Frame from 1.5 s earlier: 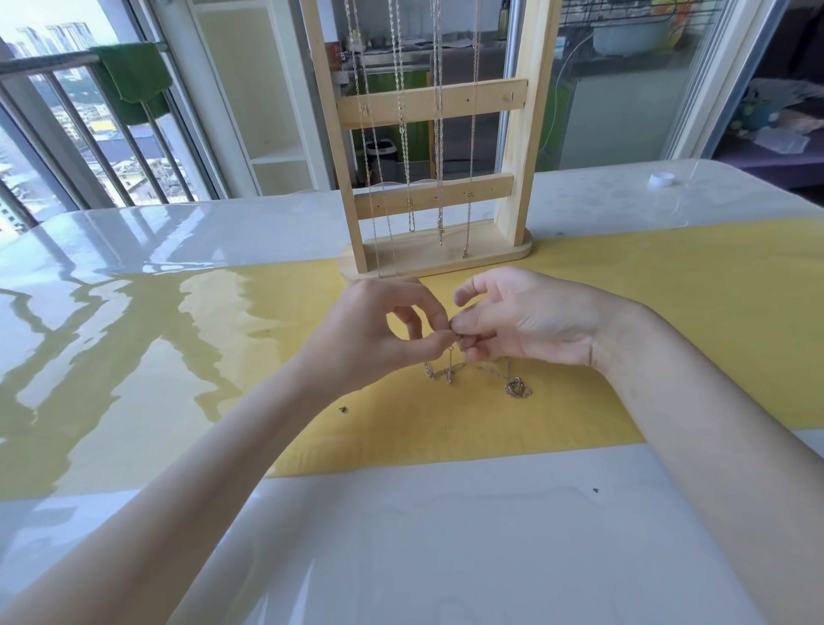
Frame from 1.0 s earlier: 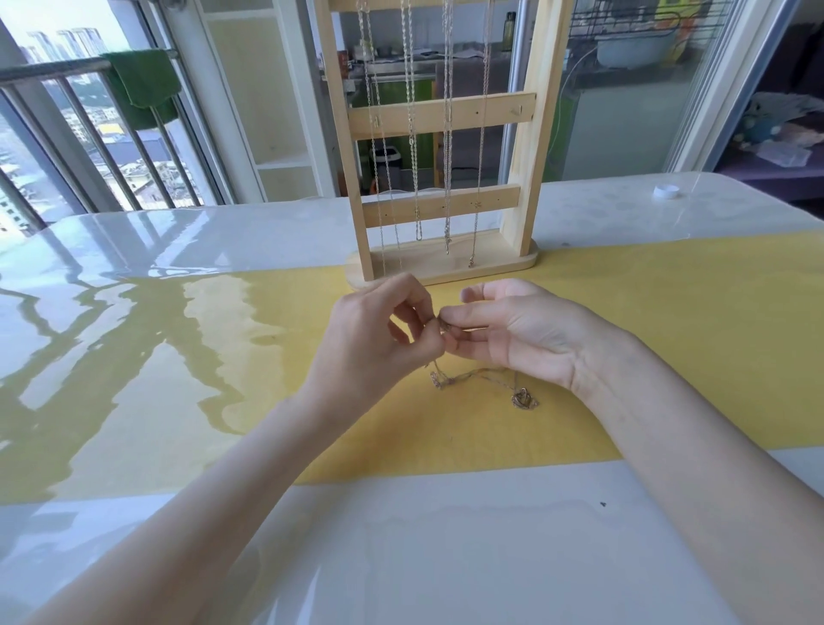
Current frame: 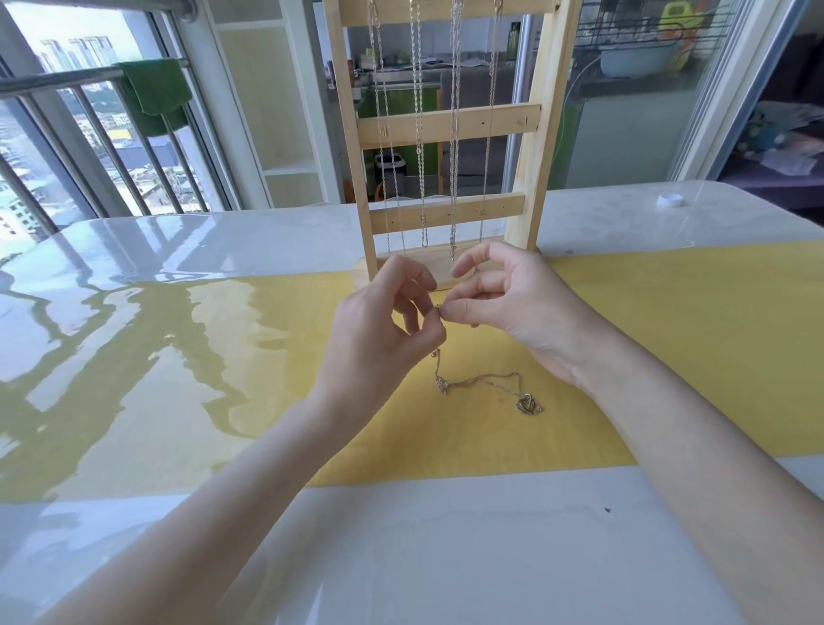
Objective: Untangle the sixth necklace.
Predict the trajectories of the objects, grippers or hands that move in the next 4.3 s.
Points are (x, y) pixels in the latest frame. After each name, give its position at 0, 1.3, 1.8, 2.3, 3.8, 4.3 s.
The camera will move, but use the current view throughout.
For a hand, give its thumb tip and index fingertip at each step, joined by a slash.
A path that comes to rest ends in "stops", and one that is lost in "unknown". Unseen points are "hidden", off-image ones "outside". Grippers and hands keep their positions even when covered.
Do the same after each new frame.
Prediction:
left hand: (431, 315)/(431, 293) (444, 338)/(446, 342) (433, 315)/(438, 329) (436, 310)/(440, 322) (437, 347)/(429, 315) (434, 346)/(423, 314)
right hand: (431, 310)/(449, 274) (442, 347)/(452, 306) (442, 321)/(436, 306) (442, 321)/(441, 320) (438, 352)/(437, 320) (434, 349)/(437, 318)

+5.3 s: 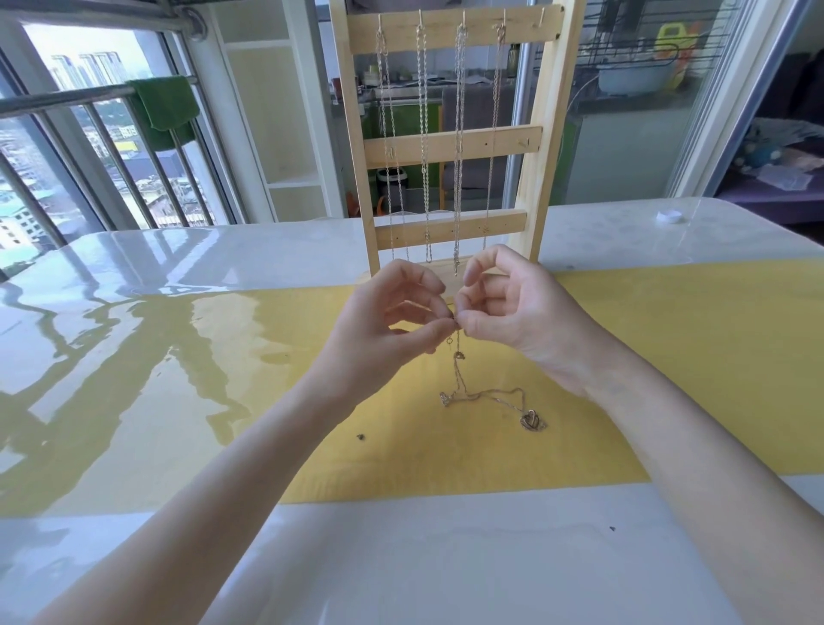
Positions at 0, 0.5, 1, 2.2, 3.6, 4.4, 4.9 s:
left hand: (456, 326)/(441, 298) (453, 307)/(440, 290) (437, 300)/(433, 288) (451, 312)/(453, 304) (450, 344)/(460, 292) (455, 345)/(465, 279) (450, 350)/(455, 298)
right hand: (451, 319)/(465, 287) (459, 308)/(461, 266) (464, 300)/(475, 275) (446, 305)/(453, 277) (447, 344)/(452, 311) (448, 337)/(463, 307) (444, 351)/(456, 317)

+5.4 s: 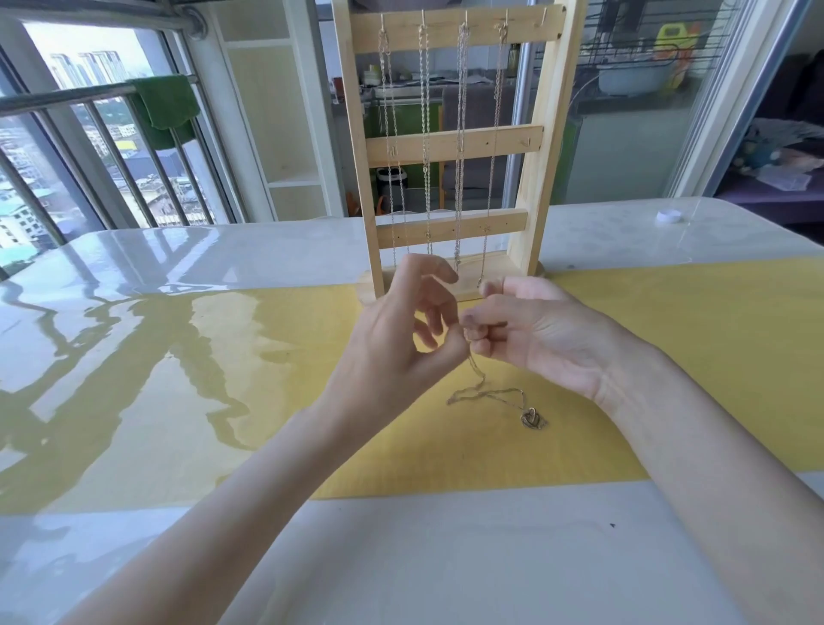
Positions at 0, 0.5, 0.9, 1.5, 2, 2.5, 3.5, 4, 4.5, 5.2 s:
thin chain necklace with pendant: (482, 384) (477, 389) (482, 391) (471, 390) (473, 390) (469, 385) (529, 359) (490, 323) (534, 365) (457, 366)
left hand: (461, 323)/(458, 288) (473, 337)/(463, 339) (466, 346)/(459, 343) (459, 333)/(451, 321) (450, 323)/(451, 314) (447, 309)/(446, 308) (421, 272)/(426, 261) (424, 269)/(415, 273) (448, 308)/(456, 303) (450, 277)/(443, 272)
right hand: (461, 316)/(483, 290) (463, 346)/(473, 313) (457, 353)/(456, 323) (452, 338)/(464, 306) (462, 331)/(478, 305) (457, 314)/(441, 311) (470, 272)/(464, 291) (462, 299)/(459, 297) (460, 301)/(459, 309) (470, 290)/(450, 283)

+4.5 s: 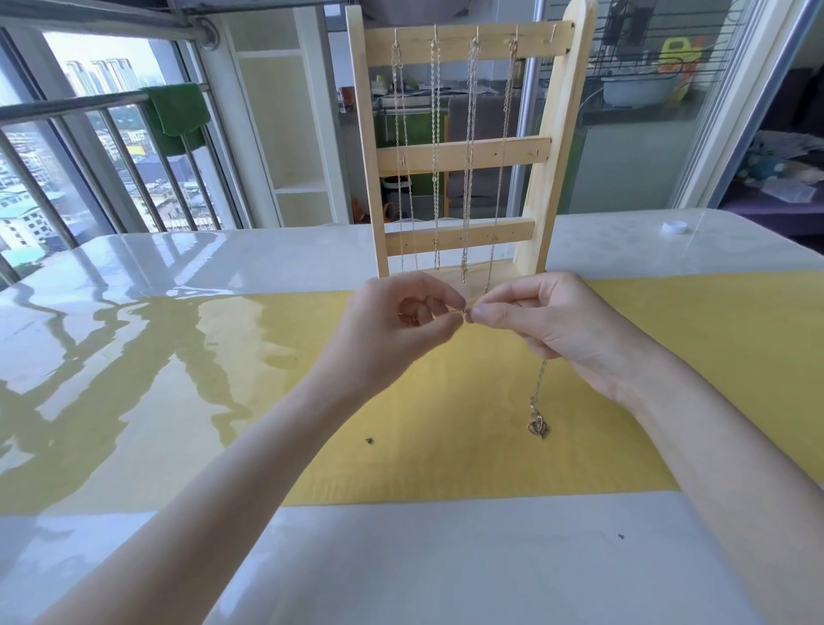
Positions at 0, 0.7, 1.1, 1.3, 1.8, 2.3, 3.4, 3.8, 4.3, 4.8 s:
thin chain necklace with pendant: (541, 374) (465, 373) (464, 383) (457, 388) (468, 393) (483, 401) (462, 398) (471, 398) (471, 402) (470, 412)
left hand: (456, 316)/(464, 311) (459, 285)/(453, 281) (462, 285)/(440, 268) (461, 288)/(441, 274) (469, 313)/(453, 293) (481, 334)/(463, 305) (454, 311)/(449, 299) (471, 316)/(482, 318) (483, 345)/(470, 345) (469, 357)/(466, 358)
right hand: (468, 310)/(467, 317) (479, 298)/(458, 292) (469, 283)/(470, 282) (459, 296)/(463, 295) (466, 319)/(473, 315) (476, 328)/(489, 328) (472, 321)/(482, 295) (481, 320)/(486, 292) (466, 334)/(471, 311) (464, 349)/(463, 322)

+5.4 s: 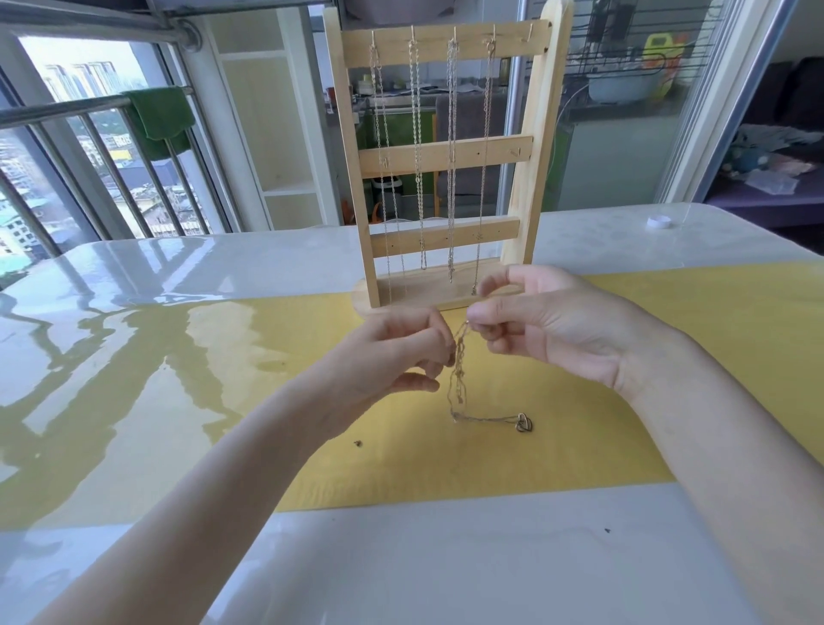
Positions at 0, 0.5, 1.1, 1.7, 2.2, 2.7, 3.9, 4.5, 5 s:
thin chain necklace with pendant: (461, 397) (455, 375) (441, 399) (484, 369) (465, 373) (434, 395) (401, 391) (439, 378) (420, 345)
left hand: (452, 356)/(446, 361) (406, 303)/(406, 310) (428, 309)/(428, 312) (470, 360)/(480, 350) (466, 361)/(474, 366) (450, 340)/(452, 339) (445, 327)/(445, 342) (441, 309)/(437, 327) (401, 285)/(397, 306)
right hand: (459, 322)/(469, 293) (462, 324)/(446, 336) (450, 289)/(466, 312) (481, 268)/(492, 281) (492, 269)/(469, 253) (469, 329)/(469, 333) (460, 323)/(457, 333) (436, 342)/(428, 337) (490, 299)/(486, 305)

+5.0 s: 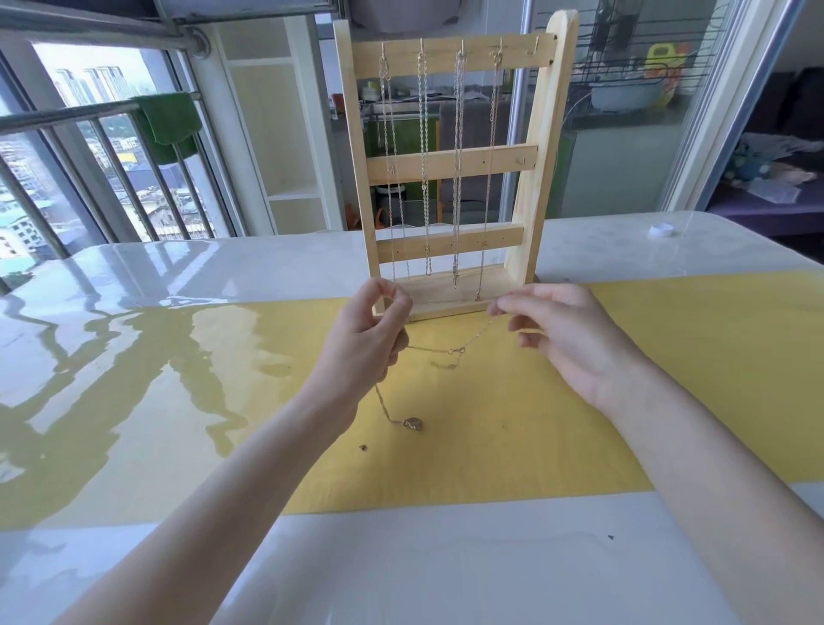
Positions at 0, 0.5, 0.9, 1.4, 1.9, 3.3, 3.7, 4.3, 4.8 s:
thin chain necklace with pendant: (425, 349) (425, 351) (426, 356) (429, 379) (444, 329) (445, 385) (454, 383) (437, 380) (440, 387)
left hand: (407, 290)/(403, 311) (398, 303)/(400, 315) (404, 307)/(404, 322) (436, 304)/(461, 293) (422, 281)/(436, 310) (459, 332)/(458, 315) (468, 339)/(480, 328) (453, 321)/(460, 312) (458, 326)/(456, 316)
right hand: (495, 305)/(491, 310) (497, 270)/(485, 278) (489, 258)/(448, 242) (461, 273)/(418, 284) (490, 299)/(456, 304) (473, 298)/(468, 316) (481, 293)/(472, 308) (463, 300)/(465, 305) (455, 320)/(459, 319)

